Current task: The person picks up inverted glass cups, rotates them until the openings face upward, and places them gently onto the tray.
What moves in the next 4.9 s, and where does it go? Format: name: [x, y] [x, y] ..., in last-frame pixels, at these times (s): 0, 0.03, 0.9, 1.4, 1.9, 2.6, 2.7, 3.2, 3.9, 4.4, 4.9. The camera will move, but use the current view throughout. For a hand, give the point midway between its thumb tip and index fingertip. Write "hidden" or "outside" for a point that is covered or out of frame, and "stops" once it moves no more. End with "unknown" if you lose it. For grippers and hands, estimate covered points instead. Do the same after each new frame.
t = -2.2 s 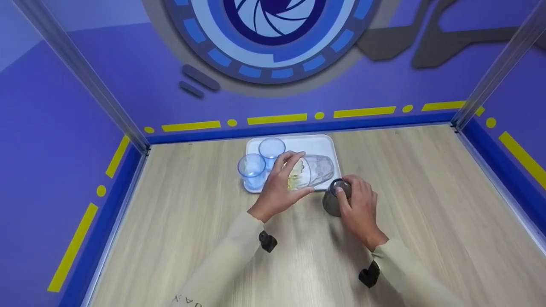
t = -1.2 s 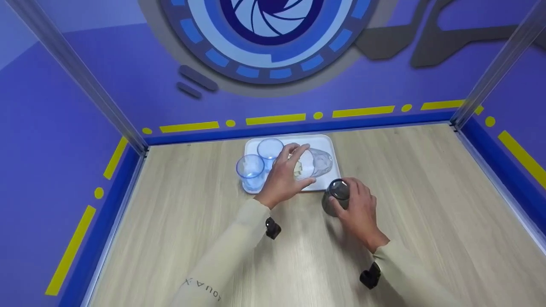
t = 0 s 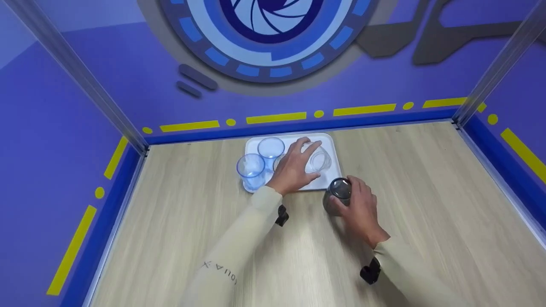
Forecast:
right hand: [342, 190] [342, 190] [343, 191] [345, 190] [349, 189] [357, 189] [358, 189] [362, 188] [364, 188] [364, 186] [362, 185]

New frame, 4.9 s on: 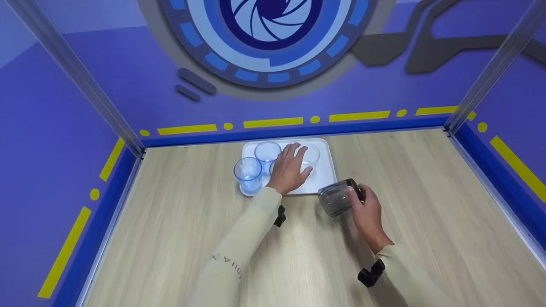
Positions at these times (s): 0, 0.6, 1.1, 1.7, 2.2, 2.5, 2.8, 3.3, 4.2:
left hand: [311, 161] [311, 164] [312, 166] [315, 173] [321, 185] [323, 190] [324, 192] [326, 192] [329, 193]

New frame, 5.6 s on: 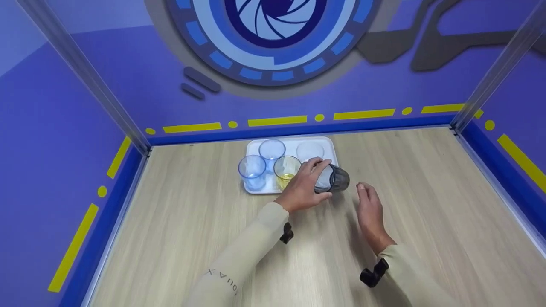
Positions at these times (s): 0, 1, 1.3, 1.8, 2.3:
left hand: [334, 180] [339, 175] [338, 175] [339, 174] [342, 171]

